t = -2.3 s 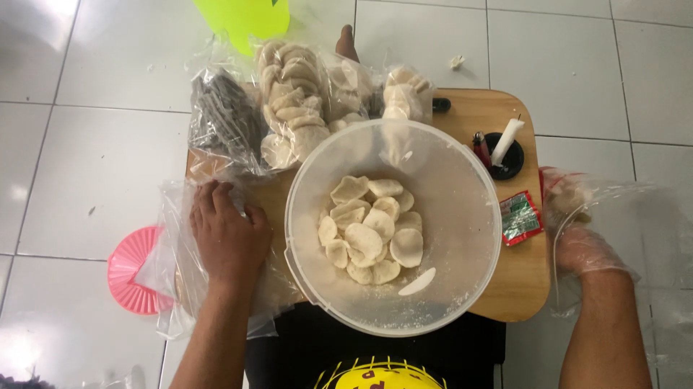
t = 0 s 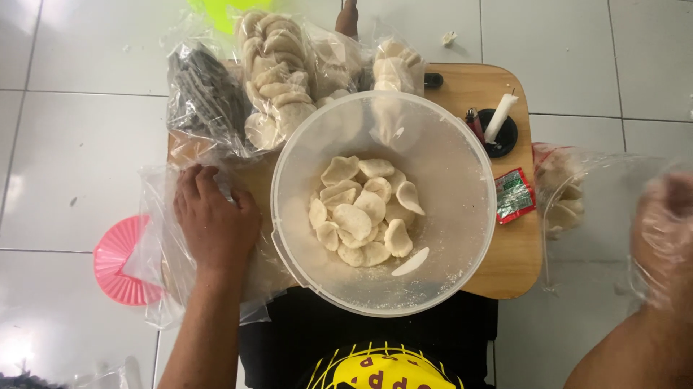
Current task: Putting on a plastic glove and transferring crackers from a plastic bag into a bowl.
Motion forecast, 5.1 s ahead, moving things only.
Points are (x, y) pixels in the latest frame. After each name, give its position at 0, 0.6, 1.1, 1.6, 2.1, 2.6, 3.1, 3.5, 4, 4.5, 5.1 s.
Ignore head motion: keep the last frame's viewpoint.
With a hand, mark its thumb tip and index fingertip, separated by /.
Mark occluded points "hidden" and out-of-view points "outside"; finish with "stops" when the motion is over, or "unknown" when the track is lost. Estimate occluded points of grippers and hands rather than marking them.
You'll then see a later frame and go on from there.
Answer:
curled white cracker: hidden hidden hidden (624, 213) (425, 227) (367, 212) stops
oval white cracker: hidden hidden hidden hidden hidden hidden hidden hidden (570, 209) (603, 226) (463, 251)

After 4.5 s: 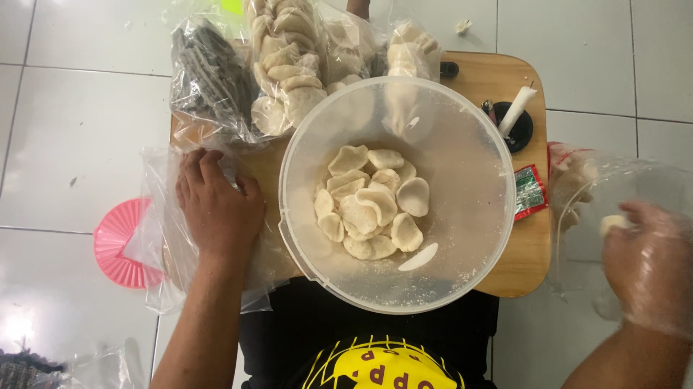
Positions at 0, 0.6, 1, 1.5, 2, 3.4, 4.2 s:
oval white cracker: (615, 226) (474, 247) (384, 257) stops
round white cracker: hidden hidden hidden hidden hidden (592, 211) (424, 282)
right hand: (628, 235)/(618, 203) (507, 262)/(550, 280) (658, 199)/(652, 189) (560, 222)/(562, 224) (553, 214)/(557, 224) (602, 211)/(602, 204) (461, 328)/(490, 315)

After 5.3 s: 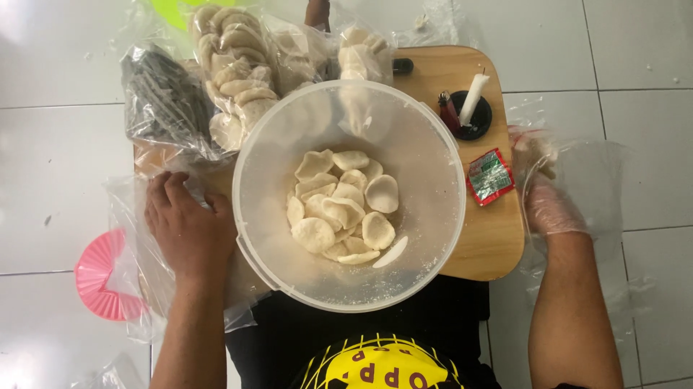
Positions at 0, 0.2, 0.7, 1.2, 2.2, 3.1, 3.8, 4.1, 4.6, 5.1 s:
round white cracker: hidden hidden (545, 173) (544, 190) (324, 245) stops
long wavy white cracker: hidden hidden hidden hidden hidden (550, 183) (597, 157) (509, 156) (376, 170) (376, 170)
right hand: (507, 170)/(510, 189) (521, 190)/(526, 187) (549, 176)/(548, 188) (558, 213)/(567, 196) (608, 181)/(600, 169) (546, 185)/(544, 192) (579, 178)/(620, 171) (481, 193)/(538, 173) (610, 169)/(614, 159) (536, 177)/(530, 161)

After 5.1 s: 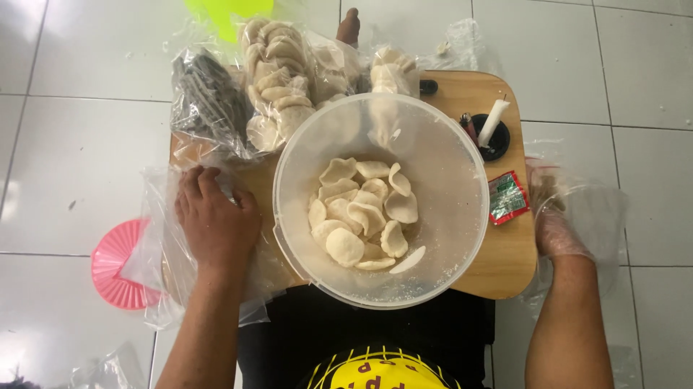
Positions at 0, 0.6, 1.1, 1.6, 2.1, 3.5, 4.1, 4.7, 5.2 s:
curved white cracker: hidden (550, 217) (601, 222) (499, 210) (384, 192) (376, 162) stops
round white cracker: hidden hidden hidden hidden hidden (542, 214) (575, 238) (468, 210) (453, 194)
right hand: (552, 200)/(546, 184) (543, 219)/(548, 222) (606, 231)/(607, 214) (516, 250)/(538, 259) (385, 228)/(395, 225) (527, 226)/(529, 226) (593, 235)/(588, 229) (506, 207)/(502, 199) (492, 187)/(477, 179)

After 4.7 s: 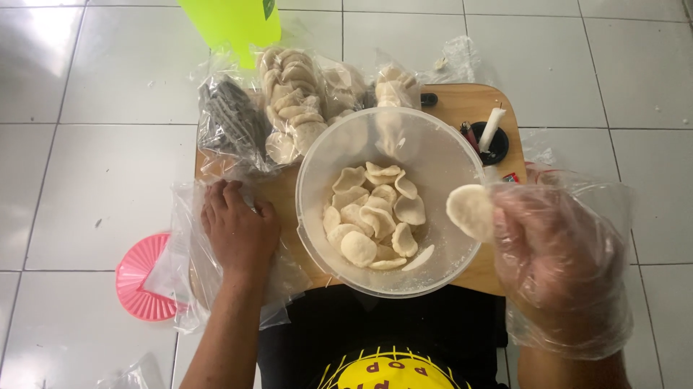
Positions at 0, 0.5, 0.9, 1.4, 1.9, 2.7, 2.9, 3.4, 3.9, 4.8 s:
round white cracker: (472, 212) (457, 198) (417, 209) stops
right hand: (504, 203)/(500, 196) (490, 186)/(476, 180) (615, 208)/(608, 198) (540, 220)/(541, 235) (536, 235)/(541, 239) (536, 243)/(540, 247) (534, 238)/(536, 246) (538, 244)/(537, 242) (554, 249)/(551, 246) (612, 217)/(618, 217)

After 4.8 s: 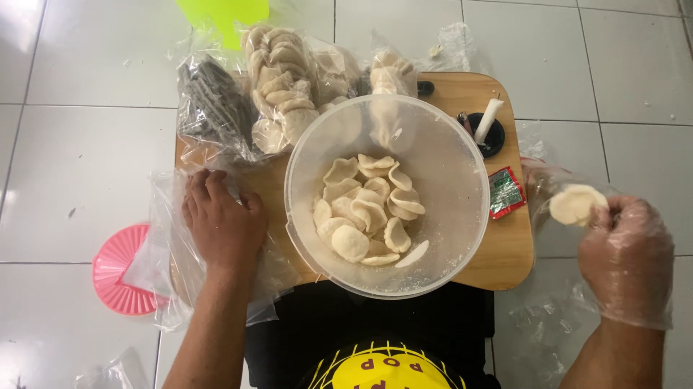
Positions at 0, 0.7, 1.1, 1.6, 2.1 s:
ridged white cracker: (577, 205) (467, 221) (399, 230) stops
right hand: (602, 211)/(607, 211) (491, 228)/(523, 225) (614, 201)/(610, 192) (529, 210)/(532, 226) (535, 221)/(536, 226)

